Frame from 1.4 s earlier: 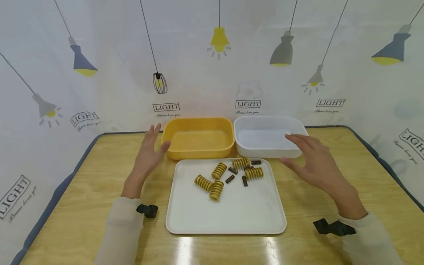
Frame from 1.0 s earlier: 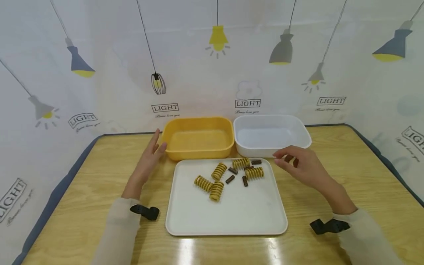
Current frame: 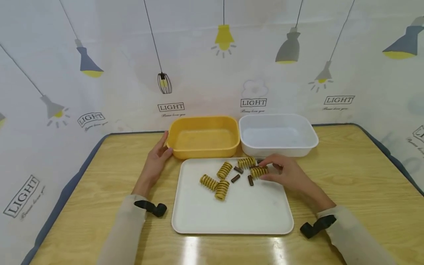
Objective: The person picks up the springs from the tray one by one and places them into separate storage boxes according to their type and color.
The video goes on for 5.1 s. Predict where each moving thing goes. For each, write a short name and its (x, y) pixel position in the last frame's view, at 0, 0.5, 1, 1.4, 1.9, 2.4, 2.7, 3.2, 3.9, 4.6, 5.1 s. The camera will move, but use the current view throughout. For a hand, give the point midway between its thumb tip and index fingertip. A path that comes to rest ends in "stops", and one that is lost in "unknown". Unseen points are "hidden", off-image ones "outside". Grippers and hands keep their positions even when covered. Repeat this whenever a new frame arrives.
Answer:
large yellow spring: (259, 172) (261, 175) (261, 174) (262, 173) (260, 174) (261, 174) (261, 174) (260, 172) (246, 151) (219, 134) (216, 130)
right hand: (258, 169) (256, 174) (257, 173) (259, 172) (257, 173) (256, 173) (255, 172) (256, 170) (243, 153) (217, 137) (214, 132)

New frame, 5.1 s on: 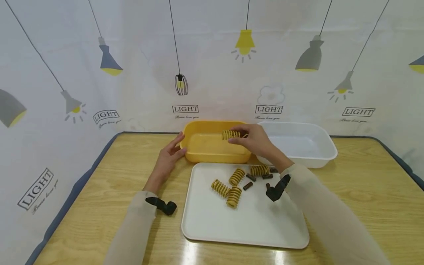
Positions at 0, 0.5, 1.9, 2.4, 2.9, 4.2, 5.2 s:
large yellow spring: (231, 135) (225, 134) (217, 142) (215, 145) (212, 141) (214, 134) (214, 134)
right hand: (228, 136) (222, 135) (215, 142) (213, 144) (214, 139) (226, 135) (269, 167)

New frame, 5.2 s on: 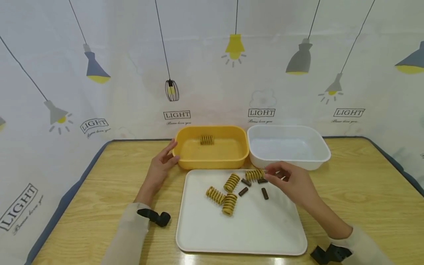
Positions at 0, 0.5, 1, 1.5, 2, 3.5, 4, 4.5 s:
small brown spring: (265, 194) (265, 194) (264, 193) (263, 194) (264, 194) (268, 188) (275, 174) (277, 161)
right hand: (263, 171) (263, 186) (260, 190) (261, 190) (261, 191) (266, 186) (273, 173) (275, 162)

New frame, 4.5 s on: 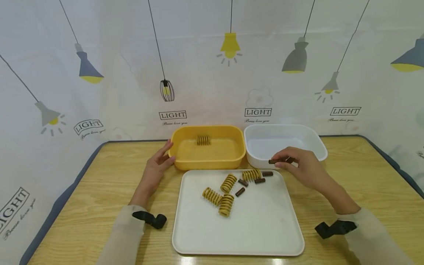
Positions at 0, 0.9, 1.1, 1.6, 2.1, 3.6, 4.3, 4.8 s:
small brown spring: (274, 161) (272, 146) (271, 145) (268, 141) (265, 141) (263, 142) (264, 145) (265, 145)
right hand: (272, 162) (270, 148) (270, 146) (267, 142) (264, 141) (261, 142) (262, 146) (263, 146)

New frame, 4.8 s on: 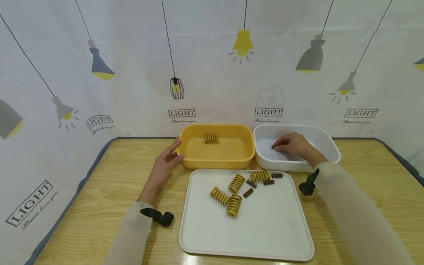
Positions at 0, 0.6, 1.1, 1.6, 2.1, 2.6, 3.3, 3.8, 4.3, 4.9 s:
right hand: (272, 146) (275, 145) (277, 141) (280, 148) (276, 162) (271, 178) (269, 180) (268, 181) (267, 184) (266, 186)

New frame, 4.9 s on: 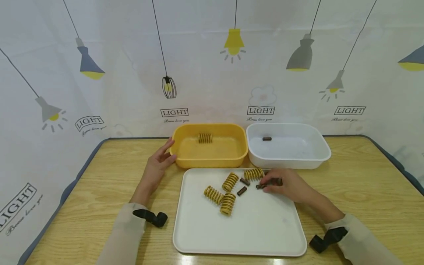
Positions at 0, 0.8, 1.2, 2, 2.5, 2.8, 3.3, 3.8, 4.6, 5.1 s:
small brown spring: (261, 186) (261, 188) (262, 185) (274, 167) (278, 160) (280, 156) (281, 152) (282, 149) (282, 144) (283, 142)
right hand: (260, 184) (260, 185) (261, 183) (274, 167) (277, 161) (279, 157) (280, 153) (280, 150) (280, 146) (279, 144)

